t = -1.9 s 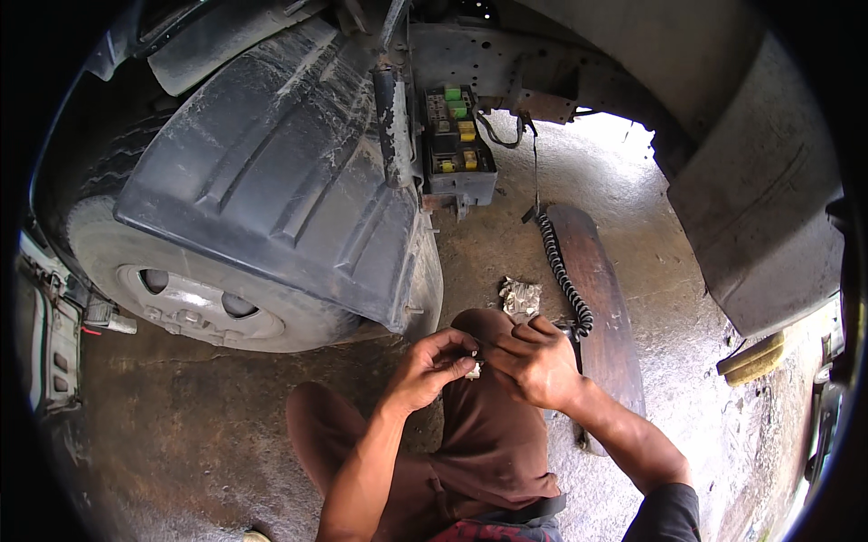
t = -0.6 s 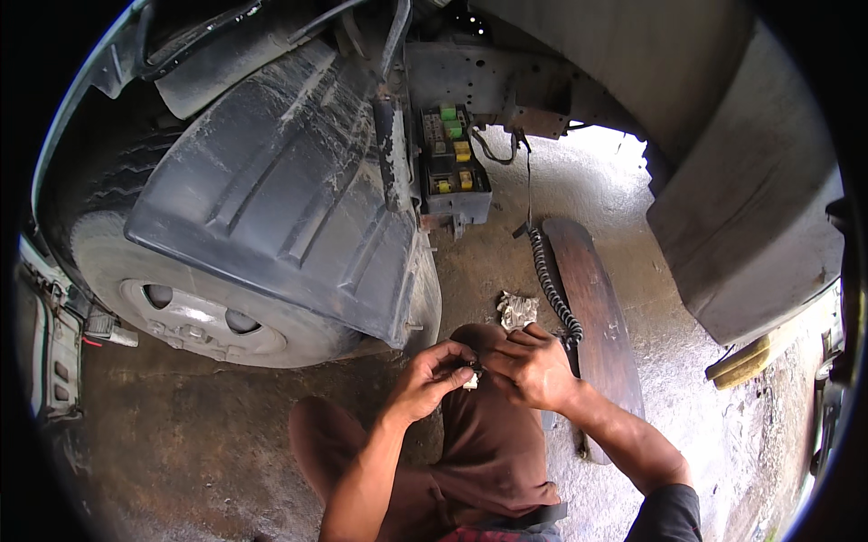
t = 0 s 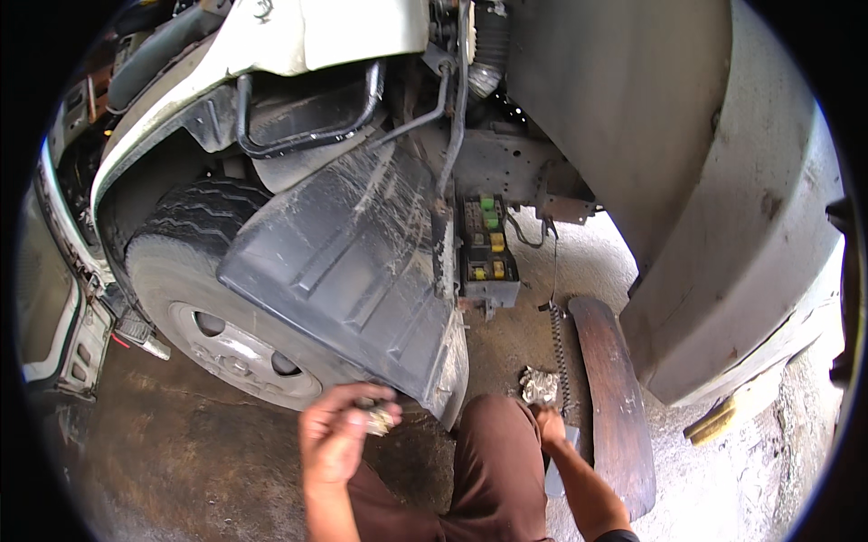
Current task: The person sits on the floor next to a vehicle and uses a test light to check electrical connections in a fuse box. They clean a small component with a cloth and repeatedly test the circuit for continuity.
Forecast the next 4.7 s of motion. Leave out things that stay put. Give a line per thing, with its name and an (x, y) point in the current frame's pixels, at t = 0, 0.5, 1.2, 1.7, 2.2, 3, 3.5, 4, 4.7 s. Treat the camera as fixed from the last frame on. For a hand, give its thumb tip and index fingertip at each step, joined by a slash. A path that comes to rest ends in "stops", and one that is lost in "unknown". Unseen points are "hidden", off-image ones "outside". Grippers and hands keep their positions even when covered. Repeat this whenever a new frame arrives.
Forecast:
small uncovered relay with copper coil: (376, 417) (183, 225) (205, 204) stops
black test light with coiled cord: (537, 413) (507, 382) stops
left hand: (360, 416)/(372, 390) (154, 214)/(168, 196) (189, 190)/(186, 179) stops
right hand: (526, 421)/(525, 412) (536, 382)/(527, 377) (514, 280)/(491, 278) (509, 283)/(482, 284) (505, 282)/(479, 284) (516, 283)/(490, 283) (508, 284)/(480, 283) (508, 277)/(481, 276) (509, 283)/(478, 283)

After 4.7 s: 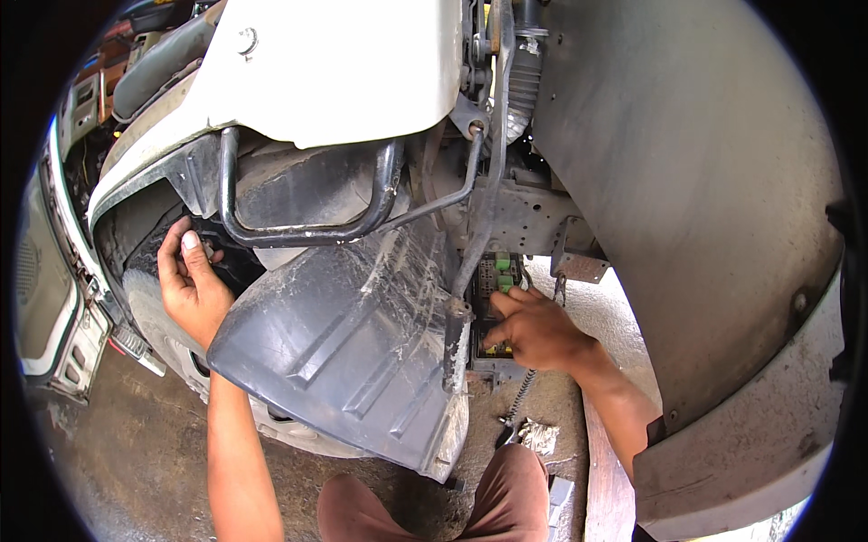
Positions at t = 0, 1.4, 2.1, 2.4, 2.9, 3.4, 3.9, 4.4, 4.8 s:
black test light with coiled cord: (505, 435) (505, 435) (516, 441) (509, 431) (552, 416) (533, 319) (509, 322) (518, 330) (503, 325)
right hand: (519, 348)/(487, 346) (523, 347)/(498, 349) (497, 447)/(516, 444) (500, 441)/(510, 445) (560, 421)/(549, 406) (504, 331)/(516, 316) (484, 338)/(501, 327) (487, 352)/(494, 319) (481, 350)/(492, 320)

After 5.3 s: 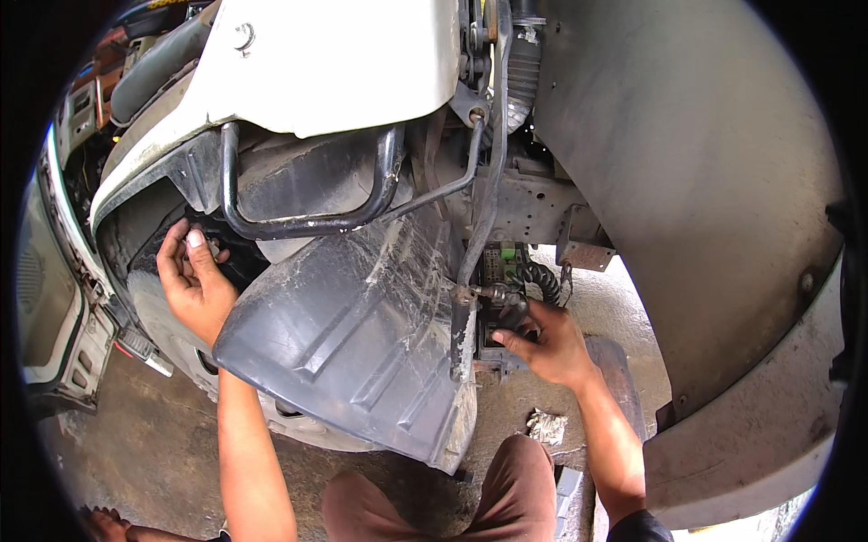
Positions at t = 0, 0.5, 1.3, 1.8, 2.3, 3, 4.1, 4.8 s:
black test light with coiled cord: (509, 310) (510, 305) (512, 302) (511, 303) (512, 306) (528, 311) (516, 310) (520, 301)
right hand: (500, 338)/(506, 317) (495, 334)/(505, 318) (499, 329)/(516, 319) (497, 331)/(513, 318) (500, 334)/(511, 317) (521, 329)/(527, 284) (506, 332)/(504, 292) (510, 327)/(507, 292)

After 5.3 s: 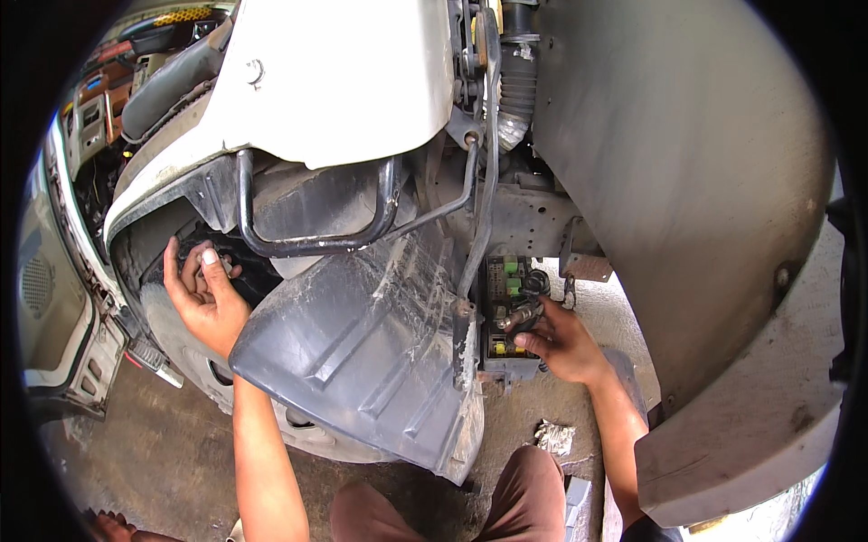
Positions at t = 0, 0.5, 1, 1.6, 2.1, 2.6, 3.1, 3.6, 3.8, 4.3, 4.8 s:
black test light with coiled cord: (522, 316) (518, 321) (515, 320) (527, 313) (521, 316) (522, 318) (526, 320) (519, 318) (515, 324) (519, 309) (528, 292)
right hand: (514, 338)/(516, 310) (511, 342)/(510, 312) (510, 343)/(508, 314) (516, 338)/(517, 313) (510, 338)/(510, 307) (505, 341)/(507, 302) (501, 337)/(508, 308) (495, 329)/(513, 325) (494, 329)/(510, 326) (494, 328)/(517, 331) (504, 311)/(514, 313)

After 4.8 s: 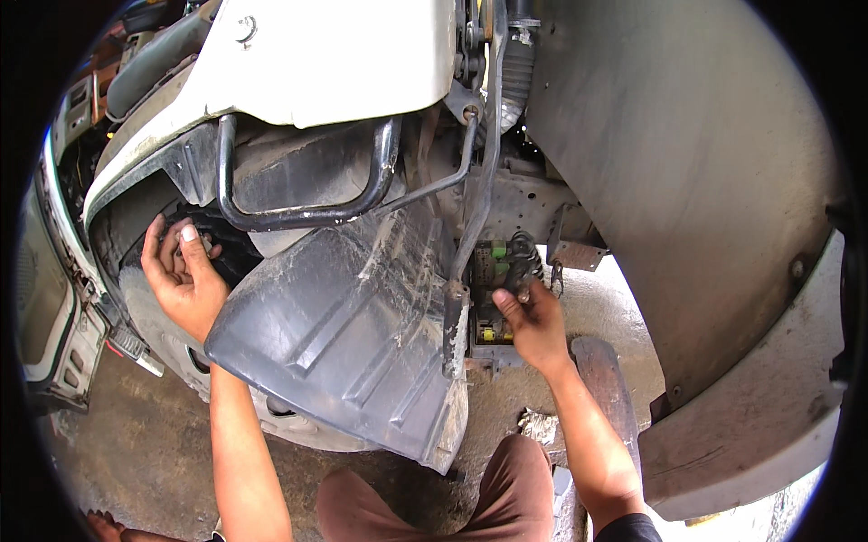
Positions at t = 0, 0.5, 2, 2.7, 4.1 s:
black test light with coiled cord: (518, 278) (524, 284) (518, 294) (520, 291) (508, 307)
right hand: (492, 296)/(503, 299) (499, 301)/(514, 300) (493, 308)/(504, 305) (497, 307)/(510, 299) (482, 323)/(498, 306)

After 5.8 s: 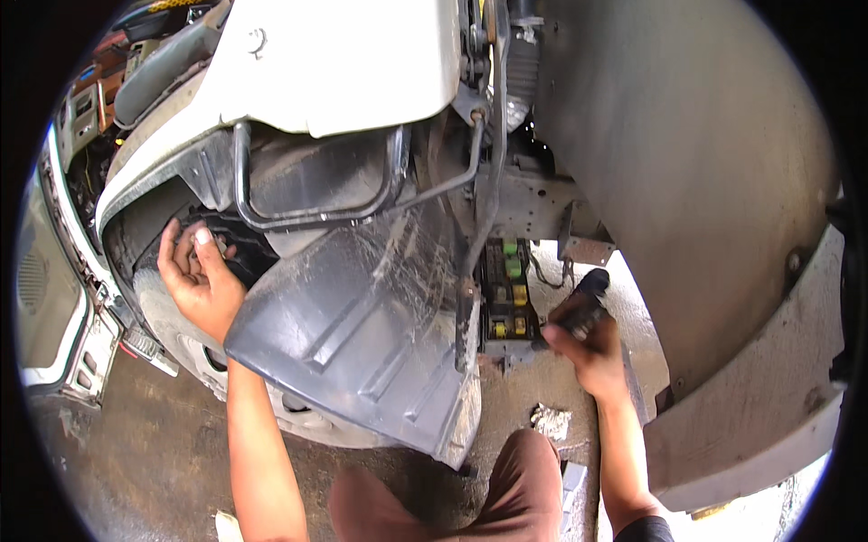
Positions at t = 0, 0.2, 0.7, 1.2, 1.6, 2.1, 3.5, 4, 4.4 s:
small uncovered relay with copper coil: (218, 244) (214, 237) (221, 237) (207, 235) (257, 440) (346, 473) (340, 474) (344, 481) (315, 468)
black test light with coiled cord: (580, 314) (584, 419) (547, 439) (535, 443) (517, 449) (459, 464) (459, 464) hidden hidden
left hand: (200, 232)/(174, 224) (195, 225)/(172, 219) (205, 222)/(179, 213) (222, 238)/(178, 224) (248, 469)/(212, 391) (322, 494)/(316, 427) (300, 486)/(349, 454) (307, 496)/(349, 469) (279, 483)/(326, 458)
right hand: (542, 334)/(553, 317) (573, 437)/(578, 425) (541, 445)/(544, 447) (542, 439)/(544, 439) (488, 458)/(488, 449) (358, 499)/(369, 459) (425, 509)/(430, 486) (378, 508)/(375, 485) (375, 514)/(365, 497)

